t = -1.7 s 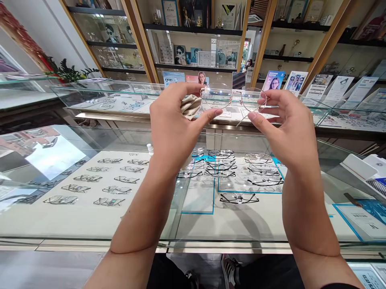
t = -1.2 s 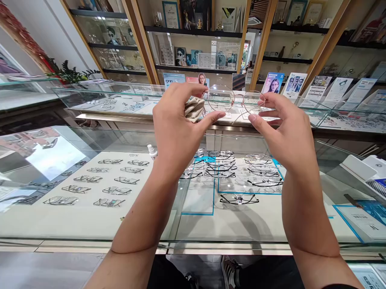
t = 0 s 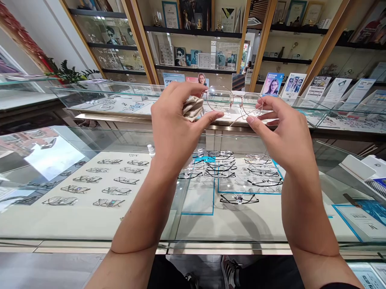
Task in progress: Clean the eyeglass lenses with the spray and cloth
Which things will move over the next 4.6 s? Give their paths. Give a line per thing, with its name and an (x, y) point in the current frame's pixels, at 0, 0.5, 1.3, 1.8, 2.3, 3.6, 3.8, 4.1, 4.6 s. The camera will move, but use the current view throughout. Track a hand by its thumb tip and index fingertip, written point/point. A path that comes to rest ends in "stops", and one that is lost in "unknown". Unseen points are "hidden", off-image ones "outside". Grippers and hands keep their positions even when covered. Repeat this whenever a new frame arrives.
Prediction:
rose-gold round wire eyeglasses: (236, 102) (233, 100) (233, 101) (233, 101) (233, 101) (233, 91) (231, 89) (235, 91) (235, 95)
left hand: (227, 114)/(212, 94) (214, 114)/(208, 101) (219, 115)/(209, 98) (222, 113)/(209, 97) (221, 112)/(209, 94) (222, 107)/(202, 72) (220, 107)/(195, 69) (218, 105)/(196, 70) (223, 106)/(205, 76)
right hand: (246, 117)/(251, 103) (248, 112)/(253, 92) (246, 114)/(252, 97) (247, 117)/(253, 101) (246, 116)/(252, 100) (248, 110)/(257, 82) (250, 109)/(260, 78) (278, 94)/(268, 82) (273, 96)/(259, 90)

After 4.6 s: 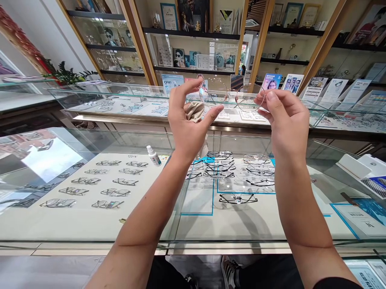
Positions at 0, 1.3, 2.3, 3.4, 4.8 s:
rose-gold round wire eyeglasses: (232, 96) (236, 112) (230, 128) (258, 129) (300, 175)
beige cleaning cloth: (194, 112) (201, 114) (199, 124) (174, 121) hidden
left hand: (221, 107)/(203, 78) (221, 117)/(221, 87) (226, 134)/(227, 103) (206, 129)/(198, 101) unknown
right hand: (269, 98)/(256, 92) (271, 93)/(265, 122) (231, 133)/(235, 138) (260, 122)/(261, 123) (312, 165)/(312, 165)

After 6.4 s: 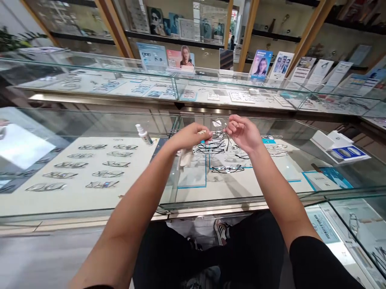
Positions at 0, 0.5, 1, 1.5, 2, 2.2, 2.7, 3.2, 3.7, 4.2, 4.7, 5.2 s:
dark thin-rimmed eyeglasses with tag: (224, 132) (212, 137) (210, 137) (212, 138) (214, 137) (211, 139) (220, 133) (210, 137) (220, 130) (243, 117) (238, 118) (235, 120)
beige cleaning cloth: (186, 157) (201, 158) (195, 153) (196, 153) (195, 153) (193, 152) (198, 152) (199, 150) (198, 151) (196, 152) stops
left hand: (218, 136)/(209, 144) (217, 140)/(212, 140) (214, 137)/(207, 138) (214, 139)/(207, 140) (204, 137)/(199, 139) (195, 135)/(191, 138) (202, 130)/(205, 129) (204, 128)/(204, 127) (202, 123)/(198, 125) (202, 128)/(198, 128) (175, 122)/(165, 108) (152, 136)/(139, 130)
right hand: (234, 117)/(234, 119) (227, 128)/(227, 133) (221, 129)/(222, 134) (214, 138)/(214, 139) (221, 137)/(223, 141) (222, 140)/(224, 143) (222, 135)/(223, 137) (216, 140)/(218, 142) (228, 128)/(228, 129) (243, 118)/(244, 120) (238, 121)/(240, 122) (236, 123)/(238, 123)

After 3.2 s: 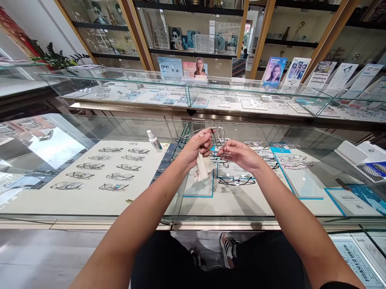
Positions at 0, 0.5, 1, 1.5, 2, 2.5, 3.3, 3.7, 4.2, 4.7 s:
dark thin-rimmed eyeglasses with tag: (220, 144) (231, 137) (256, 123) (251, 124) (248, 127) (244, 128) (227, 141) (220, 147) (227, 140) (227, 140)
small white spray bottle: (154, 140) (154, 140) (154, 140) (154, 140) (151, 136) (172, 125) (204, 141) (209, 146) (211, 151) (181, 141)
left hand: (213, 134)/(214, 134) (212, 129)/(207, 131) (212, 134)/(208, 134) (185, 127)/(176, 113) (163, 141)/(152, 134) (175, 115)/(178, 128) (204, 127)/(205, 148) (214, 134)/(209, 153) (223, 145)/(211, 158) unknown
right hand: (225, 147)/(227, 150) (239, 135)/(240, 136) (256, 125)/(258, 126) (251, 128)/(253, 128) (248, 130)/(251, 130) (245, 132)/(247, 133) (227, 142)/(229, 145) (219, 149)/(221, 152) (228, 141)/(229, 143) (229, 140)/(230, 143)

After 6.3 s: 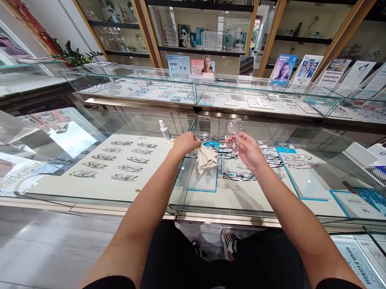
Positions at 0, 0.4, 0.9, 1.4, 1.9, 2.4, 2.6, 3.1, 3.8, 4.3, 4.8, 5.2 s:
beige cleaning cloth: (206, 157) (209, 145) (217, 146) (225, 151) (230, 153) (235, 154) (238, 153) (239, 151) (236, 148) (234, 147) (231, 147) (235, 149)
left hand: (201, 145)/(196, 144) (206, 131)/(202, 132) (215, 142)/(219, 134) (220, 146)/(218, 144) (223, 141)/(213, 147) (233, 147)/(230, 148) (238, 152)/(225, 143) (240, 147)/(233, 146) (239, 152)/(237, 137) (241, 149)/(233, 147) (234, 139)/(233, 144) (235, 146)/(236, 148)

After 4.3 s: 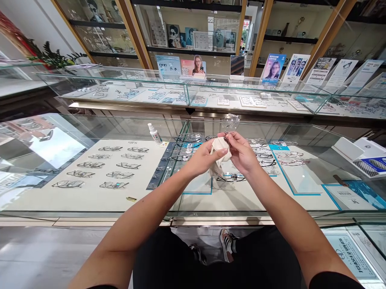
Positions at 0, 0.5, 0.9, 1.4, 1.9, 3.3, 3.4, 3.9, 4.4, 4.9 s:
left hand: (233, 151)/(226, 148) (225, 140)/(225, 146) (226, 147)/(228, 149) (225, 144)/(226, 152) (232, 151)/(227, 146) (233, 155)/(228, 151) (233, 157)/(226, 155) (234, 156)/(225, 155) (235, 154)/(225, 155) (230, 148)/(223, 153)
right hand: (228, 135)/(227, 137) (224, 139)/(224, 141) (227, 135)/(229, 140) (227, 135)/(229, 139) (226, 136)/(227, 140) (227, 136)/(229, 139) (227, 136)/(228, 140) (227, 137)/(228, 141) (225, 138)/(225, 142) (223, 141)/(222, 144)

